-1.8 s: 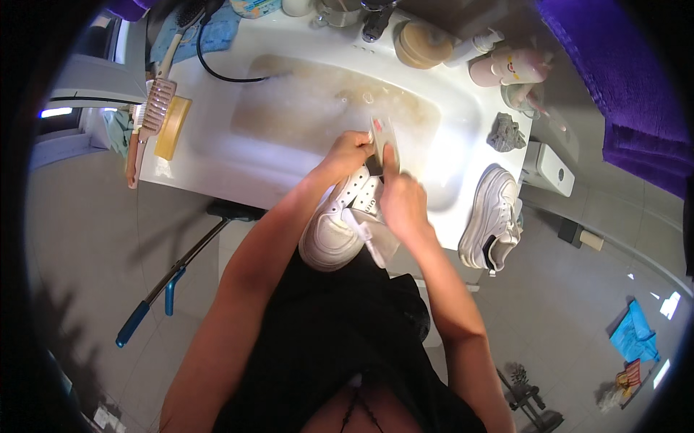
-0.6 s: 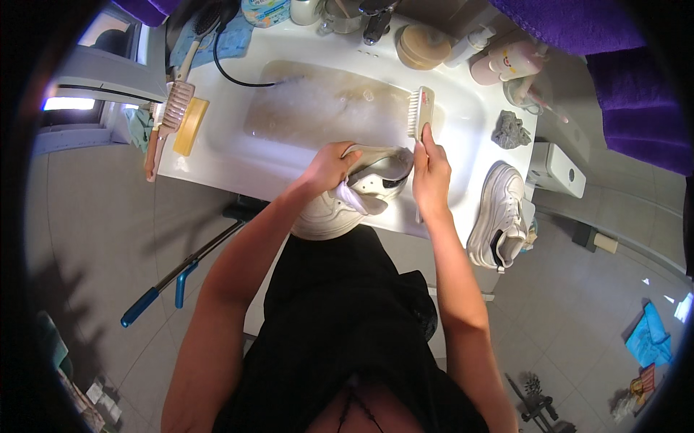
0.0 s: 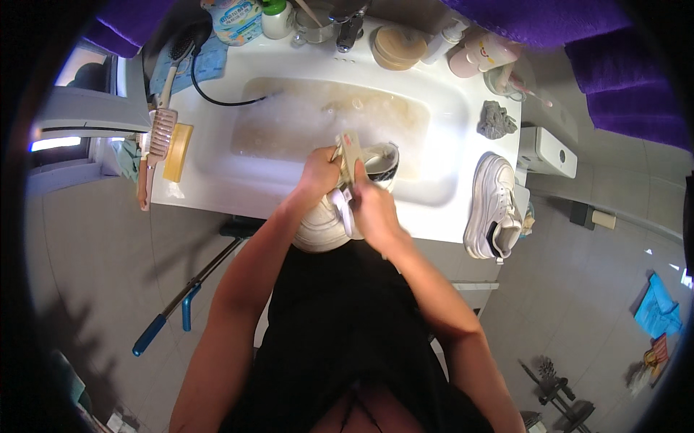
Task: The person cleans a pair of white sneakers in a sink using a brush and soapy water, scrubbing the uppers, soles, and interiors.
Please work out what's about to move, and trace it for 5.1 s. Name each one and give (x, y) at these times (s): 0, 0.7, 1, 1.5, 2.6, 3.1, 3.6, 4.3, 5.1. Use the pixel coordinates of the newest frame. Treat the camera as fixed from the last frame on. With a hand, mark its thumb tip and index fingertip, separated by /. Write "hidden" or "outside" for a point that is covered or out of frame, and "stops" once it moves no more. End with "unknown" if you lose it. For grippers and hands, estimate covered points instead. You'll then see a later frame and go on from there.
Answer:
white sneaker without laces: (347, 200) (356, 183) (356, 178) (359, 183) (356, 181) (357, 183) (348, 176) (358, 176) (347, 191)
cream shoe scrubbing brush: (351, 168) (346, 185) (346, 180) (353, 171) (339, 196) (347, 159) (329, 184) (351, 193) (369, 188)
left hand: (341, 160)/(345, 162) (336, 153)/(342, 156) (329, 149)/(339, 153) (336, 152)/(343, 159) (320, 152)/(332, 163) (325, 160)/(335, 165) (321, 134)/(318, 126) (309, 152)/(304, 148) (328, 161)/(324, 157)
right hand: (361, 197)/(363, 165) (346, 207)/(355, 179) (352, 199)/(352, 180) (353, 188)/(354, 179) (344, 208)/(343, 194) (350, 185)/(355, 161) (343, 196)/(338, 175) (372, 202)/(356, 188) (405, 217)/(380, 185)

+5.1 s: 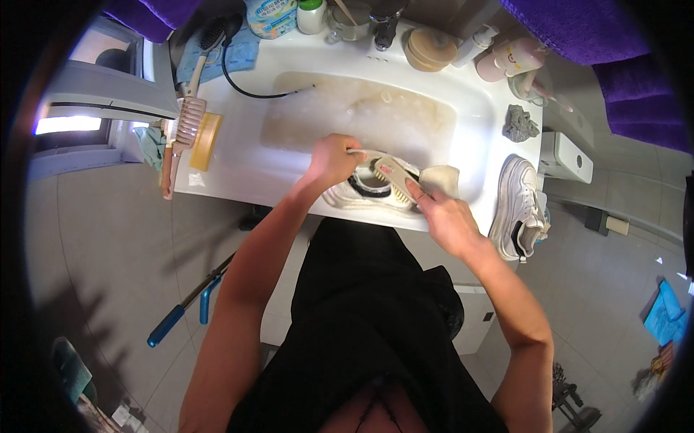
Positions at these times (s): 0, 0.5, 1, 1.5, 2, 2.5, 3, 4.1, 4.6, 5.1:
white sneaker without laces: (380, 186) (379, 183) (394, 178) (402, 169) (402, 170) (403, 167) (401, 170) (417, 169) (410, 139) (434, 145)
cream shoe scrubbing brush: (403, 184) (389, 167) (393, 150) (398, 164) (398, 176) (398, 179) (401, 180) (423, 173) (413, 200) (418, 205)
left hand: (362, 156)/(357, 153) (362, 153)/(361, 154) (373, 157)/(369, 161) (379, 168)/(381, 158) (377, 169)/(377, 160) (380, 170)/(383, 158) (378, 170)/(382, 162) (409, 161)/(407, 170) (403, 136)/(392, 143) (430, 170)/(422, 167)
right hand: (437, 213)/(414, 181) (413, 201)/(394, 167) (405, 169)/(404, 147) (398, 166)/(394, 176) (401, 178)/(396, 185) (401, 180)/(396, 193) (403, 184)/(402, 202) (424, 174)/(422, 180) (425, 212)/(417, 219) (440, 233)/(432, 204)

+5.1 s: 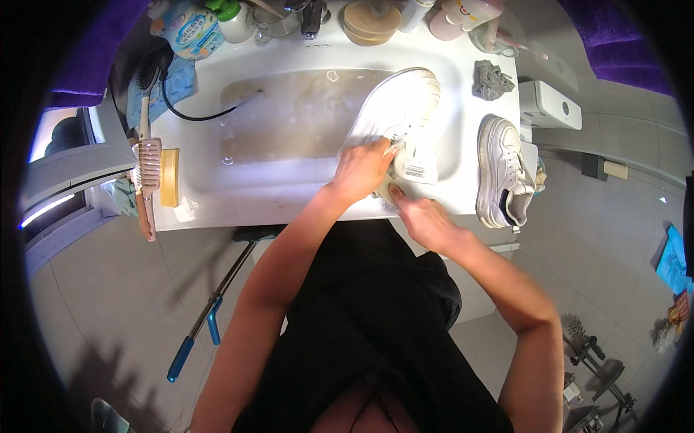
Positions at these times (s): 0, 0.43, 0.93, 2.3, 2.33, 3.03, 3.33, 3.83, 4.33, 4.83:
white sneaker without laces: (393, 124) (385, 119) (370, 157) (369, 167) (370, 167) (368, 160) (362, 165) (344, 166) (339, 163) (330, 163)
cream shoe scrubbing brush: (390, 192) (414, 147) (389, 190) (392, 200) (391, 200) (383, 195) (379, 198) (360, 188) (358, 164) (347, 170)
left hand: (393, 153)/(385, 151) (401, 126)/(385, 135) (367, 162)/(344, 137) (357, 174)/(340, 152) (357, 172)/(340, 152) (356, 168)/(343, 146) (379, 187)/(344, 149) (350, 163)/(337, 140) (346, 165)/(310, 130) (336, 163)/(305, 145)
right hand: (418, 216)/(405, 187) (439, 185)/(423, 152) (410, 212)/(392, 186) (397, 217)/(395, 217) (396, 210)/(394, 210) (388, 214)/(390, 188) (380, 216)/(385, 188) (367, 219)/(366, 201) (364, 194)/(365, 190) (362, 183)/(360, 178)

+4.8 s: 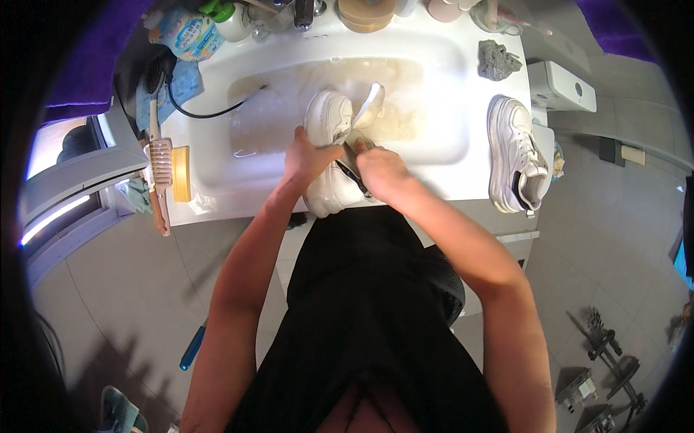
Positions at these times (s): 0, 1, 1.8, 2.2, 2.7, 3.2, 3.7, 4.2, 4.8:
white sneaker without laces: (336, 152) (331, 153) (341, 157) (346, 154) (351, 154) (354, 146) (345, 155) (339, 169) (352, 164)
cream shoe scrubbing brush: (354, 157) (366, 161) (376, 167) (375, 182) (373, 157) (373, 143) (422, 97) (358, 91) (356, 81)
left hand: (342, 150)/(311, 135) (333, 139)/(313, 136) (340, 161)/(315, 146) (337, 165)/(319, 143) (338, 167)/(329, 140) (346, 167)/(333, 140) (330, 176)/(322, 141) (330, 121)/(322, 106) (353, 115)/(358, 97)
right hand: (369, 169)/(367, 164) (398, 172)/(377, 166) (397, 199)/(386, 175) (404, 214)/(393, 184) (391, 193)/(383, 165) (386, 179)/(380, 139) (396, 151)/(432, 104) (351, 127)/(363, 94) (370, 132)/(367, 96)

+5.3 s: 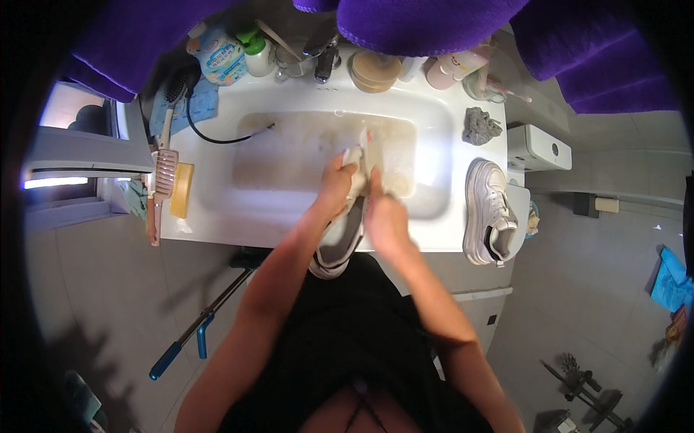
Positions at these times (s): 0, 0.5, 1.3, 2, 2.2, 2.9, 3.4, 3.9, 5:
white sneaker without laces: (344, 216) (346, 211) (350, 219) (356, 216) (357, 216) (360, 215) (359, 220) (364, 225) (367, 227)
cream shoe scrubbing brush: (373, 157) (397, 176) (365, 199) (375, 179) (380, 164) (422, 152) (375, 193) (383, 195) (386, 199)
left hand: (357, 164)/(365, 154) (359, 164)/(367, 152) (349, 142)/(376, 160) (354, 142)/(388, 151) (360, 145)/(393, 155) (368, 148)/(390, 157) (365, 154)/(382, 160) (366, 151)/(401, 163) (368, 159)/(392, 172)
right hand: (377, 196)/(382, 165) (402, 202)/(406, 172) (367, 238)/(376, 198) (374, 223)/(382, 182) (378, 212)/(392, 171) (414, 193)/(425, 163) (376, 229)/(385, 194) (389, 227)/(397, 193) (387, 236)/(395, 203)

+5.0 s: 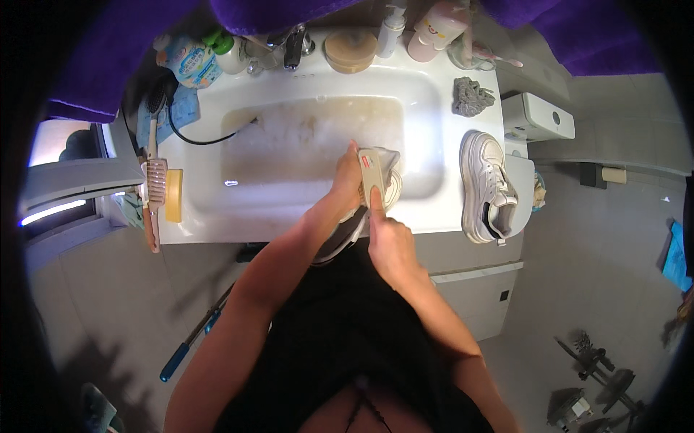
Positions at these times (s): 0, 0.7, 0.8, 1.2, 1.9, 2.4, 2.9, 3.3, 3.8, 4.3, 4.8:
cream shoe scrubbing brush: (372, 181) (419, 153) (416, 156) (410, 157) (397, 156) (395, 159) (395, 160) (394, 154) (406, 147) (370, 167) (398, 138)
black rubber bulb with hose: (172, 128) (172, 128) (172, 128) (179, 136) (153, 158) (155, 147) (181, 147) stops
left hand: (353, 141)/(379, 152) (382, 140)/(389, 157) (381, 148)/(387, 161) (234, 141)/(231, 128) (184, 159)/(178, 164) (167, 182)/(171, 169) (181, 172)/(178, 155) (366, 176)/(365, 147) (348, 133)/(368, 139) (349, 140)/(364, 144) (355, 141)/(367, 143)
right hand: (377, 220)/(382, 184) (392, 172)/(430, 144) (392, 179)/(424, 151) (392, 186)/(418, 151) (386, 195)/(405, 157) (384, 193)/(405, 156) (383, 195)/(404, 157) (394, 168)/(393, 153) (402, 189)/(407, 153) (372, 208)/(373, 171) (400, 166)/(407, 136)

